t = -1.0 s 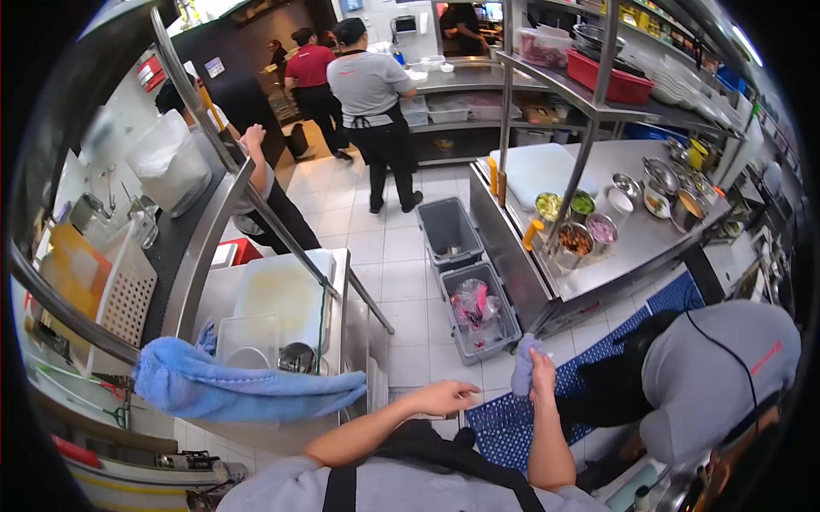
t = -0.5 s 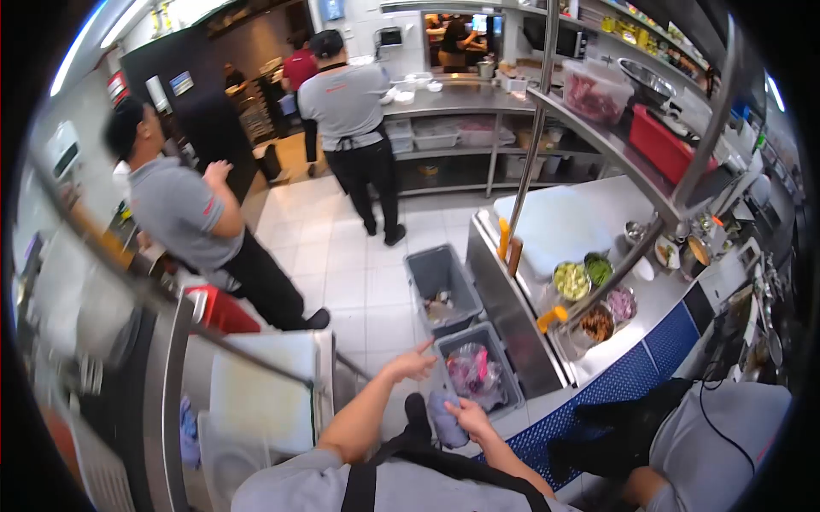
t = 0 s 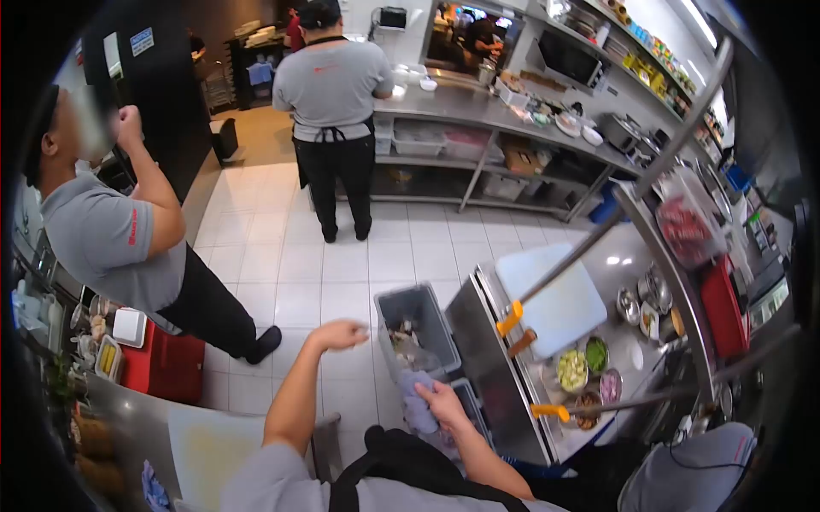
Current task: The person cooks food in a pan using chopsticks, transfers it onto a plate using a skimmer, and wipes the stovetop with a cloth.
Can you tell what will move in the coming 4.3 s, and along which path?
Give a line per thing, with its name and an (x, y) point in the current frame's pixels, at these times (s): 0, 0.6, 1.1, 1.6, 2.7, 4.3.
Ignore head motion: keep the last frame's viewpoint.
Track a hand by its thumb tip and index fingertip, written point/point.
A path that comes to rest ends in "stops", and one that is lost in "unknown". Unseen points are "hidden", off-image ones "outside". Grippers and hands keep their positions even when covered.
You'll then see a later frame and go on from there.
small blue-grey cloth: (420, 403) (330, 256) (243, 212) (214, 166) (131, 193) (94, 231)
left hand: (368, 334)/(367, 326) (299, 273)/(310, 284) (234, 206)/(248, 209) (210, 169)/(212, 169) (123, 197)/(125, 201) (89, 229)/(91, 233)
right hand: (418, 384)/(415, 383) (328, 255)/(327, 257) (242, 207)/(249, 208) (209, 153)/(211, 155) (121, 197)/(122, 199) (158, 197)/(163, 197)

